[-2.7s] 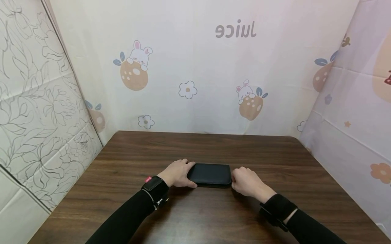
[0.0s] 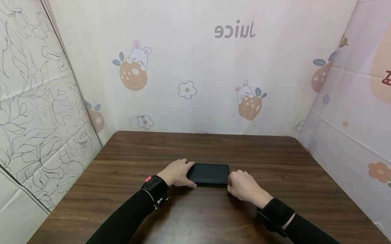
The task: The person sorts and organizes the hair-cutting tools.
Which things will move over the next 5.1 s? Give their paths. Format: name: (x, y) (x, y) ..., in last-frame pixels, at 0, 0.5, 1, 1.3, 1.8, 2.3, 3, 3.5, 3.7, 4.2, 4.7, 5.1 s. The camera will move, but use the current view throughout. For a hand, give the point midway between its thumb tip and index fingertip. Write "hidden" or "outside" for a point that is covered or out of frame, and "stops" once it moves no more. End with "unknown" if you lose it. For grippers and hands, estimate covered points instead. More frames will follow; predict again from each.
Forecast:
right hand: (236, 190) (237, 189) (235, 191) (229, 191) (229, 191) (228, 191) (221, 191) (220, 191) (219, 191) (217, 190) (214, 190) (213, 190)

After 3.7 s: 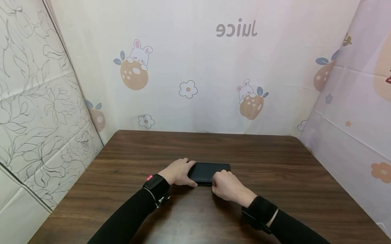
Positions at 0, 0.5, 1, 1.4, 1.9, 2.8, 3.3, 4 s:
left hand: (203, 174) (202, 174) (203, 174) (203, 174) (202, 174) (202, 174) (202, 174) (204, 183)
right hand: (220, 191) (218, 190) (215, 190) (214, 189) (210, 188) (208, 189) (212, 191) (213, 191)

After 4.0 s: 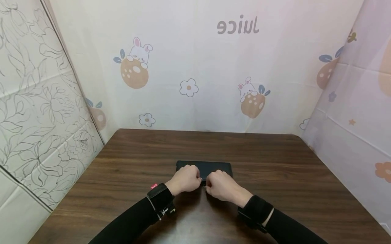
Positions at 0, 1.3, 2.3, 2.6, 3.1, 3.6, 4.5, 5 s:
left hand: (204, 183) (206, 188) (204, 186) (204, 187) (203, 189) (199, 189) (192, 187) (185, 185)
right hand: (213, 190) (216, 174) stops

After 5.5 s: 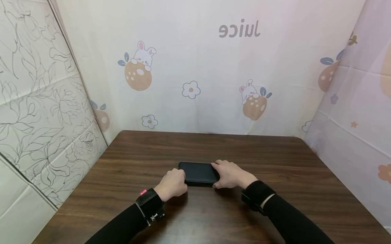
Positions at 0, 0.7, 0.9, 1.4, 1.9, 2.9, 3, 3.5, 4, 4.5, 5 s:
left hand: (186, 185) (183, 185) (182, 184) (179, 182) (179, 181) (178, 178) (178, 178) (178, 177) stops

